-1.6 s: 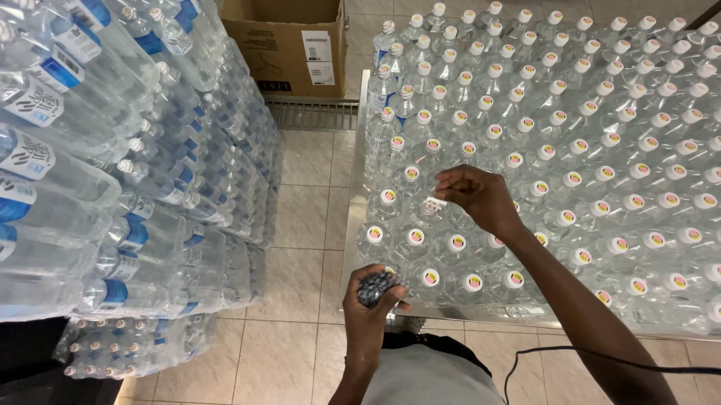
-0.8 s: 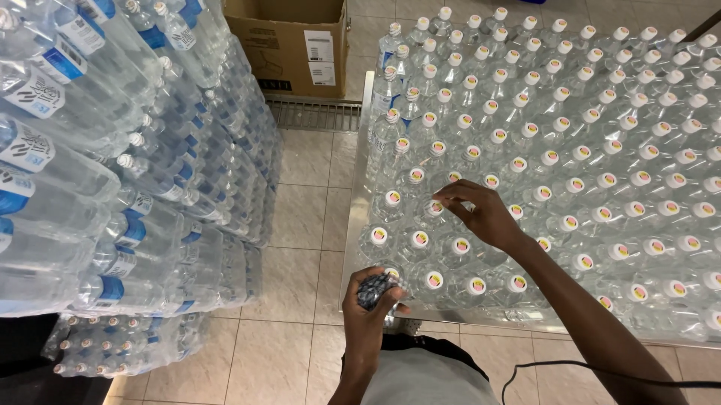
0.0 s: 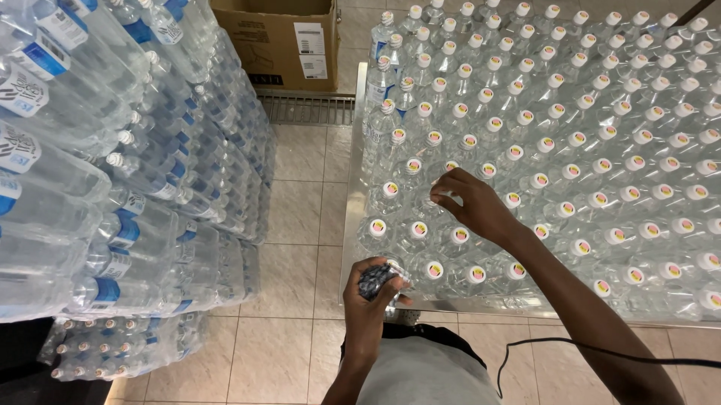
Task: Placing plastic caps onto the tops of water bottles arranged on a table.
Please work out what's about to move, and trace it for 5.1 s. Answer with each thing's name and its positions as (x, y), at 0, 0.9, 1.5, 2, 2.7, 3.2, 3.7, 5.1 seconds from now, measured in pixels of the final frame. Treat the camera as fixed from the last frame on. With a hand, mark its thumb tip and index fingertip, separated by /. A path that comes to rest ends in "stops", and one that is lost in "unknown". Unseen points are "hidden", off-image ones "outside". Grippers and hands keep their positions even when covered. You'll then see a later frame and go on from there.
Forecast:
bundle of patterned plastic cap seals: (376, 280) (393, 283) (450, 292) (515, 294) (450, 304) (456, 295) (483, 295) (446, 302)
clear plastic cap seal: hidden hidden hidden (537, 275) (477, 198) stops
left hand: (398, 277)/(387, 262) (417, 282)/(405, 265) (478, 287)/(453, 268) (550, 293)/(510, 273) (476, 296)/(447, 280) (482, 290)/(457, 272) (475, 277)/(475, 267) (470, 300)/(449, 280)
right hand: (435, 199)/(432, 197) (438, 210)/(421, 185) (471, 225)/(457, 217) (539, 274)/(525, 262) (481, 195)/(469, 194) (478, 209)/(479, 204) (494, 314)/(483, 283) (517, 185)/(510, 181)

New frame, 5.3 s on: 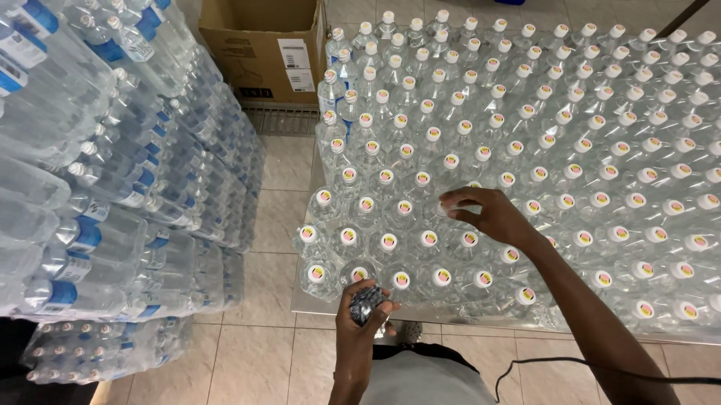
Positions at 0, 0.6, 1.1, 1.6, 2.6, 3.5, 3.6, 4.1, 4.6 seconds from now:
bundle of patterned plastic cap seals: (366, 304) (379, 306) (381, 308) (340, 320) (311, 330) (329, 320) (329, 317) (327, 334) (327, 332)
clear plastic cap seal: hidden hidden (402, 300) (357, 246) (309, 232) stops
clear plastic cap seal: hidden hidden hidden hidden hidden (342, 304) (345, 301) (340, 223) (349, 236)
left hand: (388, 303)/(375, 283) (402, 305)/(388, 285) (408, 309)/(389, 288) (366, 314)/(347, 297) (328, 321)/(319, 306) (357, 322)/(336, 298) (353, 323)/(336, 295) (341, 330)/(335, 307) (343, 327)/(335, 309)
right hand: (449, 215)/(442, 205) (445, 218)/(430, 198) (403, 316)/(396, 298) (361, 239)/(354, 236) (315, 242)/(291, 226) (343, 320)/(340, 303) (350, 305)/(343, 299) (343, 221)/(337, 216) (348, 242)/(352, 238)

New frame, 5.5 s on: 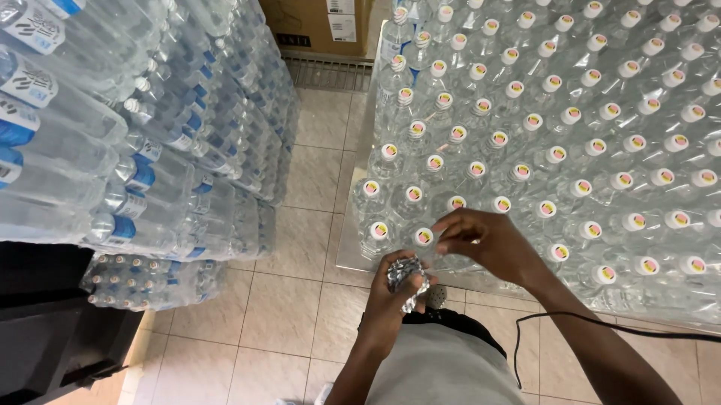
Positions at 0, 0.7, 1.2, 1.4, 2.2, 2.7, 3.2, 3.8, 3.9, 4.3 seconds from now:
bundle of patterned plastic cap seals: (404, 276) (398, 295) (398, 295) (400, 294) (401, 289) (399, 289) stops
clear plastic cap seal: (436, 240) (463, 184) (462, 186) (461, 186) (454, 184) (457, 200) stops
left hand: (422, 275)/(412, 254) (412, 295)/(405, 276) (414, 292)/(408, 275) (417, 292)/(412, 275) (418, 289)/(414, 273) (414, 288)/(410, 270) stops
right hand: (438, 247)/(434, 233) (466, 186)/(460, 175) (461, 191)/(462, 183) (461, 191)/(461, 186) (462, 187)/(453, 176) (460, 207)/(452, 189) (461, 212)/(454, 207) (459, 212)/(454, 203) (461, 214)/(460, 215) (459, 215)/(457, 217)

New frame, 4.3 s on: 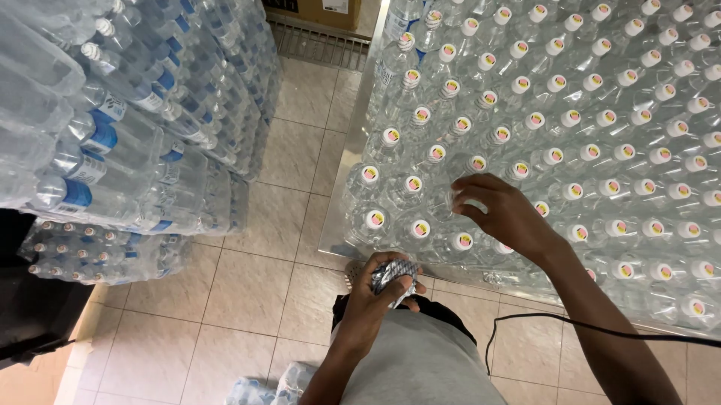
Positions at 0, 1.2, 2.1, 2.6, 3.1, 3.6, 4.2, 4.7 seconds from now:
bundle of patterned plastic cap seals: (393, 277) (416, 283) (414, 274) (427, 279) (437, 278) (458, 261) (489, 260) (521, 256)
clear plastic cap seal: hidden (445, 278) (499, 201) stops
clear plastic cap seal: hidden hidden hidden hidden (465, 277) (551, 140) (526, 80) (517, 81)
left hand: (408, 277)/(406, 261) (445, 296)/(431, 271) (437, 281)/(424, 263) (448, 285)/(436, 265) (471, 293)/(454, 267) (488, 266)/(472, 249) (515, 255)/(492, 244) (549, 254)/(527, 239)
right hand: (457, 209)/(454, 211) (450, 279)/(445, 258) (497, 212)/(504, 207) (495, 215)/(500, 208) (464, 282)/(463, 268) (559, 143)/(554, 135) (523, 87)/(524, 83) (513, 97)/(501, 74)

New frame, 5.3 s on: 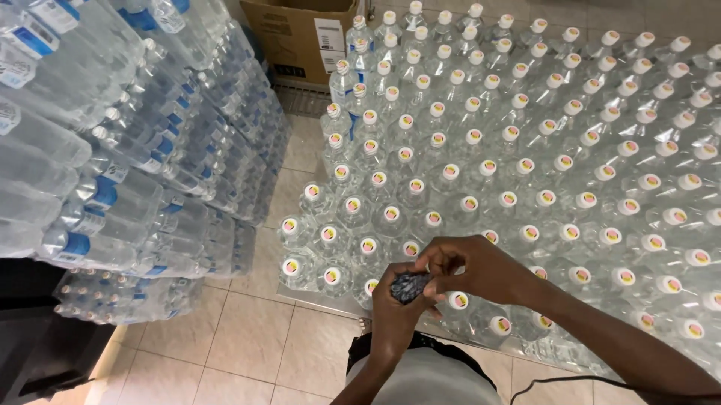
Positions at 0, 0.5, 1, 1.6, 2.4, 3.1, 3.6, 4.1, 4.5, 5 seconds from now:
bundle of patterned plastic cap seals: (409, 287) (381, 286) (369, 293) (378, 293) (387, 296) (390, 285) (370, 291) (380, 289) (379, 290) (398, 289)
clear plastic cap seal: (426, 276) (429, 223) (452, 163) (449, 171) stops
clear plastic cap seal: hidden hidden hidden hidden hidden (415, 270) (488, 149) (488, 165) stops
left hand: (442, 290)/(425, 268) (403, 285)/(396, 271) (394, 289)/(383, 278) (400, 288)/(391, 277) (410, 293)/(402, 282) (419, 287)/(405, 272) (394, 288)/(385, 277) (403, 288)/(393, 276) (403, 288)/(394, 276) (429, 295)/(415, 278)
right hand: (424, 290)/(417, 272) (433, 230)/(424, 218) (457, 159)/(449, 159) (450, 178)/(452, 174) (448, 188)/(441, 170) (419, 280)/(413, 260) (491, 147)/(486, 142) (484, 174)/(489, 171) (480, 179)/(487, 160) (418, 285)/(417, 271)

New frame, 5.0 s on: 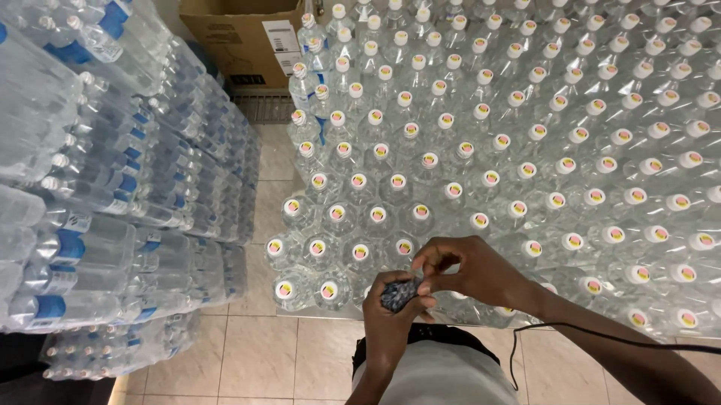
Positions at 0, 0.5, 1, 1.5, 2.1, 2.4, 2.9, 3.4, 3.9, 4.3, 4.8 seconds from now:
bundle of patterned plastic cap seals: (399, 294) (380, 298) (379, 302) (384, 297) (396, 291) (402, 298) (389, 322) (431, 354) (459, 370) (427, 372) (322, 394)
clear plastic cap seal: (419, 277) (448, 132) (445, 121) stops
clear plastic cap seal: hidden hidden hidden hidden (418, 283) (429, 288) (456, 170) (454, 189) stops
clear plastic cap seal: hidden hidden hidden hidden hidden hidden hidden hidden hidden (449, 336) (351, 368)
left hand: (431, 294)/(414, 278) (404, 289)/(393, 280) (403, 292)/(390, 288) (412, 291)/(397, 282) (428, 293)/(415, 279) (430, 301)/(421, 286) (407, 310)/(401, 302) (445, 337)/(436, 328) (481, 356)/(463, 346) (463, 368)/(440, 355) (335, 396)/(336, 364)
right hand: (418, 286)/(415, 272) (450, 134)/(449, 127) (442, 126)/(444, 121) (443, 128)/(446, 117) (415, 290)/(411, 273) (434, 285)/(426, 265) (456, 168)/(450, 165) (457, 197)/(460, 198) (453, 200)/(436, 176) (458, 351)/(442, 322) (350, 363)/(342, 347)

